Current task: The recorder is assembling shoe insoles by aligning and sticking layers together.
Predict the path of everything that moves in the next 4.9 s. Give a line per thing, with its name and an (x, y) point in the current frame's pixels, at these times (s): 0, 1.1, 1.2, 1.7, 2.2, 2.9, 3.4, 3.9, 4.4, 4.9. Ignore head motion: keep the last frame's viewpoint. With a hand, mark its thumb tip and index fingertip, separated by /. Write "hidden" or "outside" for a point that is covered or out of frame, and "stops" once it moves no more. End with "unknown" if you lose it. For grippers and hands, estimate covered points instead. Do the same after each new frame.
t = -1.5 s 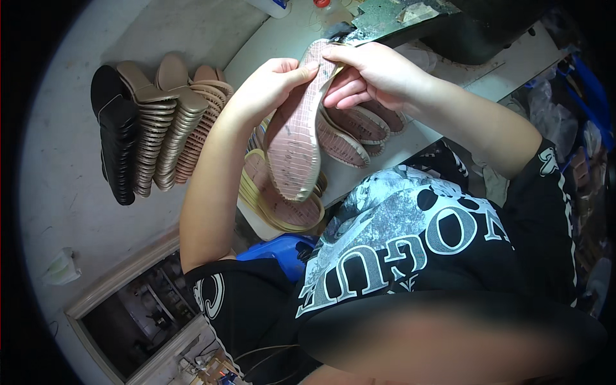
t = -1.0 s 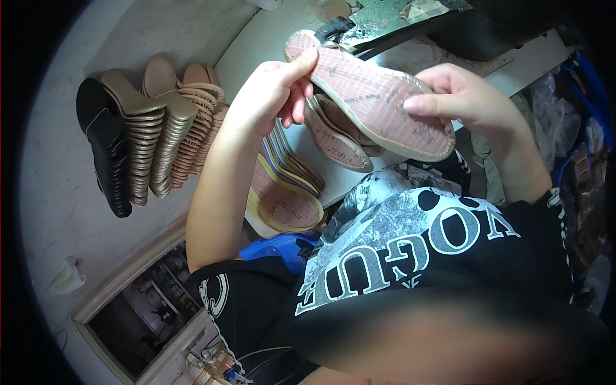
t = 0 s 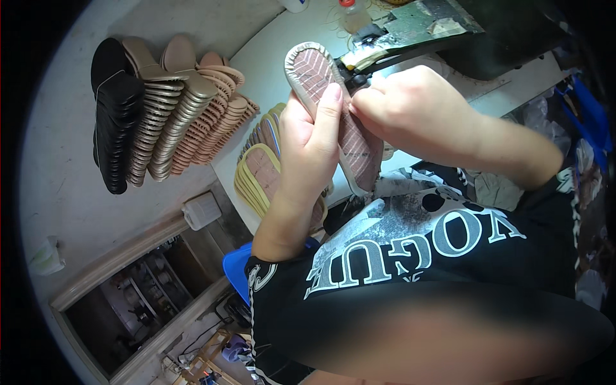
pink insole with folded beige edge: (337, 117) (323, 85) (317, 89) (335, 117) (333, 107) (358, 77) (321, 131) (336, 148) stops
pink insole with yellow edge: (266, 178) (266, 178) (266, 178) (266, 178) (266, 178) (266, 178) (277, 190) (271, 189) (297, 128) (334, 103)
left hand: (334, 91)/(337, 85) (346, 81)/(327, 71) (337, 81)/(324, 75) (345, 86)/(340, 72) (313, 67)/(305, 62) (334, 34)/(321, 48) (292, 174)/(253, 173) (288, 183)/(253, 168) (306, 118)/(299, 105) (340, 101)/(332, 90)
right hand: (375, 119)/(375, 109) (359, 89)/(370, 79) (354, 87)/(366, 80) (371, 99)/(374, 93) (397, 118)/(386, 99) (385, 98)/(372, 107) (358, 156)/(383, 155) (366, 185)/(375, 173) (342, 145)/(332, 138) (358, 120)/(364, 130)

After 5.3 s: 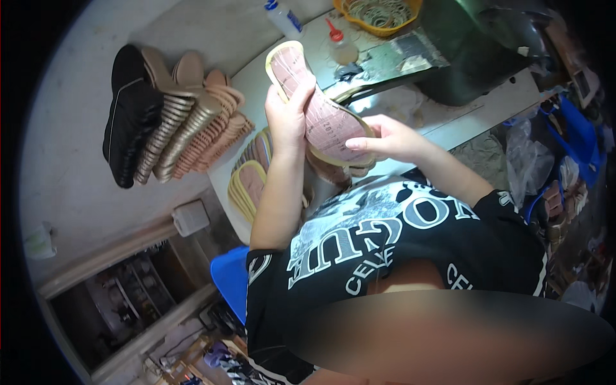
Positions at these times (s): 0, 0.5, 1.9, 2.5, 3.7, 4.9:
pink insole with yellow edge: (318, 108) (340, 96) (310, 94) (340, 136) (333, 85) (303, 126)
left hand: (314, 82)/(304, 73) (325, 67)/(316, 70) (322, 86)/(308, 87) (332, 91)/(325, 112) (304, 55)/(289, 75) (324, 91)/(314, 98)
right hand: (352, 146)/(337, 139) (365, 126)/(353, 124) (337, 88)/(326, 103) (340, 129)/(335, 128) (341, 109)/(332, 120) (339, 80)/(330, 96)

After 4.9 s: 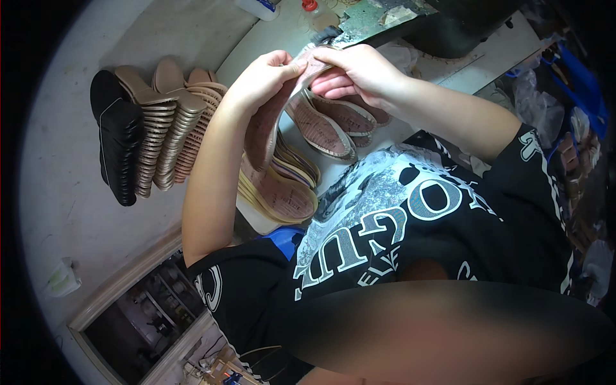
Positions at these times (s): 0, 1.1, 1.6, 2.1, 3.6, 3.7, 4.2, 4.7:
pink insole with yellow edge: (279, 104) (334, 77) (286, 121) (315, 118) hidden hidden (319, 121) (319, 121)
pink insole with yellow edge: (281, 191) (281, 191) (281, 191) (275, 185) (323, 122) (314, 117) (325, 89) (329, 75)
left hand: (306, 64)/(297, 74) (291, 39)/(288, 65) (257, 125)/(271, 123) (278, 178)/(239, 177) (318, 110)/(325, 101) (312, 106)/(321, 100) (303, 55)/(291, 52) (305, 41)/(289, 47)
right hand: (317, 50)/(313, 68) (346, 74)/(340, 83) (311, 147)/(310, 143) (339, 149)/(334, 133) (335, 126)/(344, 134) (332, 127)/(345, 133) (349, 116)/(337, 110) (355, 88)/(343, 88)

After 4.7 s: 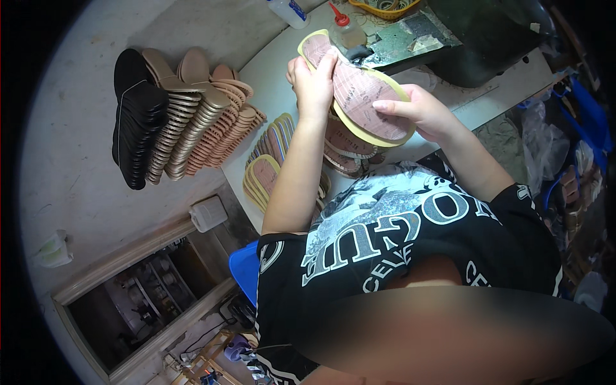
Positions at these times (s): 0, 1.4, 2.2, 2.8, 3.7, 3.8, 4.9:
pink insole with yellow edge: (354, 91) (324, 81) (343, 118) (354, 105) (338, 72) (338, 72) (328, 129)
left hand: (334, 55)/(316, 58) (331, 75)/(324, 70) (340, 83)/(333, 106) (337, 85)/(326, 101) (336, 65)/(335, 42) (338, 70)/(340, 52) (341, 88)/(335, 100)
right hand: (378, 108)/(366, 105) (349, 77)/(337, 94) (354, 88)/(349, 97) (357, 97)/(359, 105) (349, 86)/(339, 96) (349, 84)/(340, 94) (354, 69)/(350, 89)

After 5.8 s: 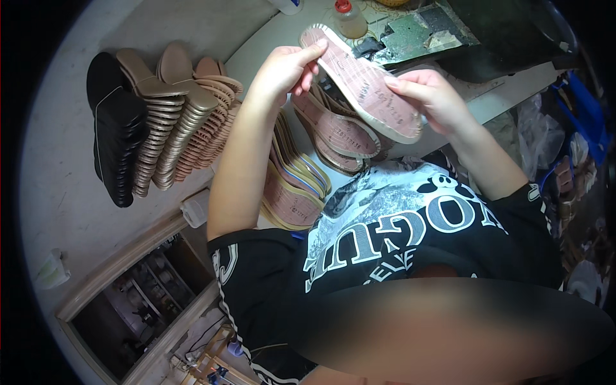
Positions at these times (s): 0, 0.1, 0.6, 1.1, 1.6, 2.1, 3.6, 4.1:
pink insole with yellow edge: (361, 85) (345, 92) (334, 123) (355, 148) stops
pink insole with yellow and blue edge: (288, 199) (288, 199) (278, 190) (270, 159) (315, 147) (297, 156) (304, 154) (304, 154)
pink insole with yellow edge: hidden hidden hidden hidden (321, 131) (329, 121) (353, 89) (356, 82)
left hand: (326, 41)/(315, 71) (306, 49)/(305, 75) (285, 189)/(251, 186) (275, 160)/(234, 149) (298, 136)/(273, 114) (288, 135)/(266, 119) (324, 42)/(316, 39) (328, 33)/(318, 45)
right hand: (390, 81)/(380, 91) (371, 97)/(364, 105) (357, 147)/(366, 118) (347, 172)/(334, 148) (340, 149)/(327, 150) (358, 155)/(331, 138) (384, 118)/(369, 109) (384, 129)/(373, 130)

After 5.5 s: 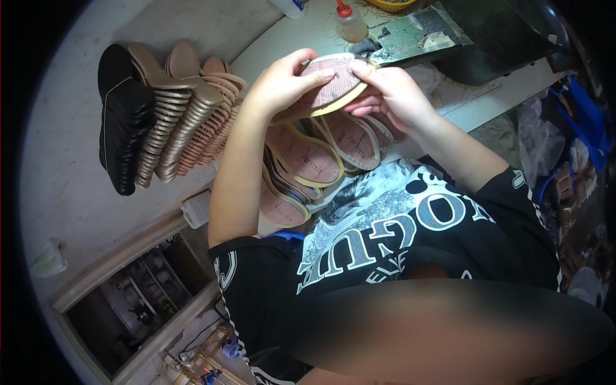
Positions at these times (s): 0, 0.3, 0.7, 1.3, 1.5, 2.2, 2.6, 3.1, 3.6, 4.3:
pink insole with yellow edge: (322, 89) (331, 113) (364, 109) (364, 79) (357, 78) (350, 65) (340, 73) (323, 122) (386, 104) (338, 119)
left hand: (332, 75)/(322, 67) (337, 78)/(324, 84) (349, 67)/(339, 94) (341, 67)/(321, 86) (329, 60)/(309, 79) (344, 60)/(338, 49) (340, 70)/(328, 72) (346, 75)/(332, 92) (354, 69)/(333, 105) (316, 84)/(331, 82)
right hand: (358, 66)/(344, 82) (352, 66)/(342, 76) (367, 109)/(360, 110) (397, 125)/(389, 130) (390, 113)/(376, 121) (358, 72)/(343, 81) (362, 67)/(348, 84) (363, 64)/(353, 85) (406, 121)/(396, 127) (359, 141)/(348, 141)

